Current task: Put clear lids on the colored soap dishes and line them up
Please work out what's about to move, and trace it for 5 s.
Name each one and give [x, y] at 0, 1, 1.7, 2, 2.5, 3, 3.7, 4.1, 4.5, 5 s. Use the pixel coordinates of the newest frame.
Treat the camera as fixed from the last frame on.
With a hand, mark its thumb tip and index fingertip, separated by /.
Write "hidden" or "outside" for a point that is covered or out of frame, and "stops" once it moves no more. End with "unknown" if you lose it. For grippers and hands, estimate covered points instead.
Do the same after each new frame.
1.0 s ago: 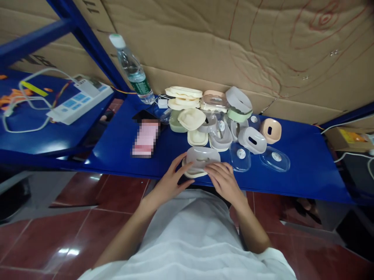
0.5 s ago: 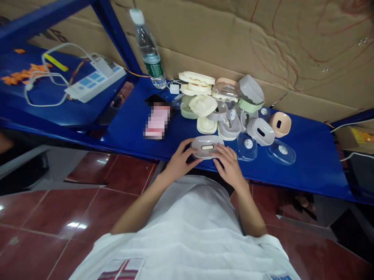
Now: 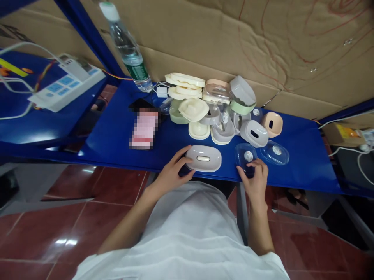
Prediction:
gray soap dish: [203, 159] [202, 157] [280, 176] [303, 159] [306, 157] stops
clear lid with sticker: [246, 158] [203, 155] [282, 175] [304, 157] [307, 155] stops
gray soap dish: [254, 134] [254, 134] [254, 134] [254, 134] [255, 144] [248, 149] [205, 165] [194, 154] stops
left hand: [193, 170]/[193, 163] [195, 169]/[195, 150] [193, 166]/[198, 159] [194, 166]/[197, 162] [193, 168]/[197, 163] [203, 186]/[212, 172] [203, 183]/[209, 172] [187, 168]/[189, 161] stops
right hand: [239, 168]/[248, 167] [208, 172]/[201, 159] [276, 184]/[286, 172] [296, 162]/[306, 155] [248, 160]/[248, 152] [236, 167]/[235, 157] [243, 162]/[244, 149] [256, 158]/[270, 152] [259, 161]/[266, 151] [238, 126]/[233, 122]

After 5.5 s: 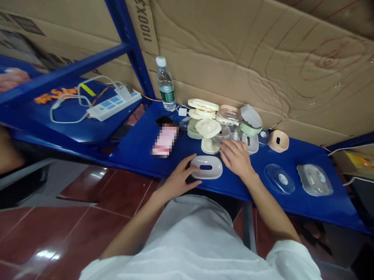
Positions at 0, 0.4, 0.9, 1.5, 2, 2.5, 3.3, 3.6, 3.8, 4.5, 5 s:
gray soap dish: [206, 167] [205, 166] [201, 162] [218, 165] [218, 168] [217, 169] [219, 170] [220, 171] [218, 171] [229, 179] [294, 174]
clear lid with sticker: [279, 179] [279, 179] [279, 179] [279, 179] [279, 179] [279, 179] [275, 175] [237, 173] [219, 170] [229, 177] [295, 173]
cream soap dish base: [208, 128] [207, 125] [235, 180] [218, 175] [218, 169] [217, 169] [218, 170] [219, 171] hidden hidden hidden
left hand: [198, 180]/[198, 171] [197, 178]/[197, 171] [191, 169]/[192, 164] [210, 179]/[211, 171] [209, 180]/[213, 172] [207, 180]/[210, 173] [207, 181]/[211, 168] [208, 182]/[210, 161] [209, 184]/[210, 161] [209, 183]/[211, 162] [205, 176]/[208, 162]
right hand: [221, 150]/[216, 144] [209, 136]/[208, 131] [245, 199]/[244, 189] [230, 181]/[229, 167] [223, 182]/[221, 172] [220, 184]/[218, 174] [272, 183]/[284, 176] [237, 187]/[242, 171] [220, 185]/[222, 168] [230, 192]/[233, 177] [244, 175]/[250, 161]

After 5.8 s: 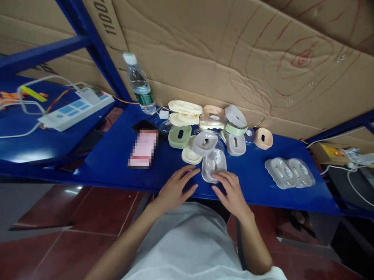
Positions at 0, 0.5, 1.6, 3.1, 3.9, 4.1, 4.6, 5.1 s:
gray soap dish: [214, 165] [215, 165] [226, 168] [194, 179] [192, 181] [195, 182] [192, 180] [192, 178]
cream soap dish base: [210, 180] [210, 177] [219, 179] [191, 194] [193, 182] [194, 182] [192, 178] hidden
clear lid with sticker: [210, 145] [210, 145] [210, 145] [210, 145] [210, 145] [210, 145] [188, 145] [190, 175]
cream soap dish base: [192, 152] [192, 152] [200, 170] [229, 176] stops
left hand: [195, 184]/[200, 170] [196, 185]/[201, 171] [197, 192]/[206, 187] [184, 197]/[192, 182] [184, 192]/[188, 186] [185, 194]/[190, 187] [184, 190]/[188, 182] [186, 191]/[179, 167]
right hand: [214, 187]/[212, 176] [212, 185]/[212, 168] [225, 182]/[223, 174] [202, 198]/[195, 191] [202, 199]/[199, 190] [222, 190]/[220, 180] [181, 161]/[182, 144] [201, 194]/[197, 177]

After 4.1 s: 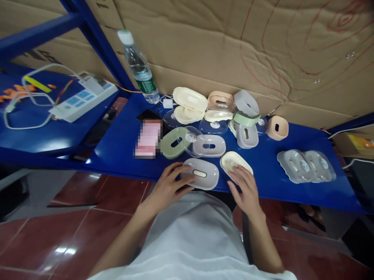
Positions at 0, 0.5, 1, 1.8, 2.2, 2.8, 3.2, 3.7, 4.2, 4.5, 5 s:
gray soap dish: [200, 173] [197, 172] [198, 170] [197, 172] [197, 171] [198, 171] [206, 177] [270, 165] [272, 163] stops
clear lid with sticker: [191, 139] [191, 135] [198, 166] [198, 169] [197, 169] [198, 168] [206, 174] [271, 163] [273, 160] stops
gray soap dish: [209, 145] [209, 145] [209, 145] [209, 145] [209, 145] [209, 145] [209, 145] [209, 145] [212, 143] [225, 161] [226, 166]
cream soap dish base: [236, 166] [237, 167] [237, 167] [237, 167] [237, 167] [237, 167] [237, 167] [237, 167] [236, 167] [230, 174] [225, 166]
left hand: [191, 185]/[196, 178] [189, 181]/[193, 173] [192, 182]/[183, 158] [190, 183]/[189, 163] [189, 182]/[188, 164] [189, 182]/[188, 163] [190, 183]/[188, 161] [189, 175]/[192, 167] [206, 156]/[209, 150] [212, 175]/[219, 169] [212, 176]/[219, 171]
right hand: [229, 182]/[227, 173] [186, 152]/[187, 134] [206, 186]/[202, 169] [203, 186]/[197, 174] [201, 186]/[196, 175] [203, 188]/[197, 174] [214, 191]/[212, 180] [266, 176]/[276, 164] [235, 184]/[231, 174] [239, 180]/[248, 167] [229, 184]/[226, 172]

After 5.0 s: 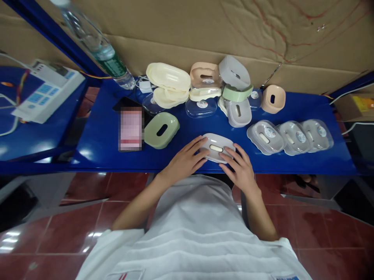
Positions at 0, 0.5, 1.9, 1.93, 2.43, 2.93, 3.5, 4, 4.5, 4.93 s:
gray soap dish: [217, 148] [188, 149] [185, 146] [185, 147] [185, 145] [185, 142] [186, 142] [190, 139] [310, 107] [295, 106]
cream soap dish base: [216, 149] [189, 149] hidden hidden hidden hidden hidden hidden hidden hidden
clear lid with sticker: [201, 107] [201, 107] [187, 143] [187, 143] [187, 141] [187, 139] [188, 138] [191, 136] [312, 104] [296, 103]
left hand: [204, 160]/[210, 154] [179, 161]/[182, 155] [177, 157]/[173, 141] [177, 157]/[173, 141] [176, 157]/[174, 144] [175, 156]/[174, 143] [176, 156]/[175, 141] [176, 156]/[175, 141] [176, 155]/[176, 143] [157, 155]/[161, 146]
right hand: [221, 166]/[218, 155] [207, 133]/[204, 115] [192, 161]/[181, 145] [192, 161]/[181, 144] [195, 159]/[184, 143] [195, 155]/[185, 140] [195, 154]/[186, 137] [200, 151]/[190, 134] [307, 107]/[321, 97] [284, 109]/[302, 99]

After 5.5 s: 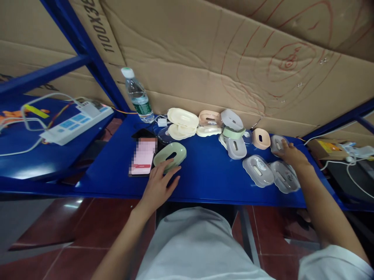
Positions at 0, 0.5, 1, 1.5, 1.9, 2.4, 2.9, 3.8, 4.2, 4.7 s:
gray soap dish: [279, 145] [277, 143] [274, 140] [280, 145] stops
clear lid with sticker: [280, 143] [278, 141] [275, 137] [281, 143] stops
green soap dish: [170, 156] [170, 157] [170, 156] [174, 158] [198, 164] [200, 161] [211, 154] [195, 161] [196, 163] [199, 160]
cream soap dish base: [182, 117] [182, 117] [182, 117] [182, 117] [182, 117] [185, 124] [184, 175] [194, 161] [195, 163] [199, 160]
left hand: [176, 176]/[180, 168] [178, 176]/[181, 170] [178, 176]/[181, 170] [175, 174]/[179, 164] [193, 174]/[197, 169] [191, 133]/[193, 129] [181, 182]/[188, 180] [190, 173]/[193, 163] [191, 173]/[192, 166] [178, 134]/[179, 129]
right hand: [273, 151]/[283, 140] [274, 150]/[280, 141] [266, 144]/[270, 134] [222, 155]/[224, 144] [221, 150]/[222, 142] [202, 170]/[199, 162] [210, 161]/[208, 157] [199, 174]/[191, 167] [199, 174]/[194, 168] [202, 170]/[199, 167]

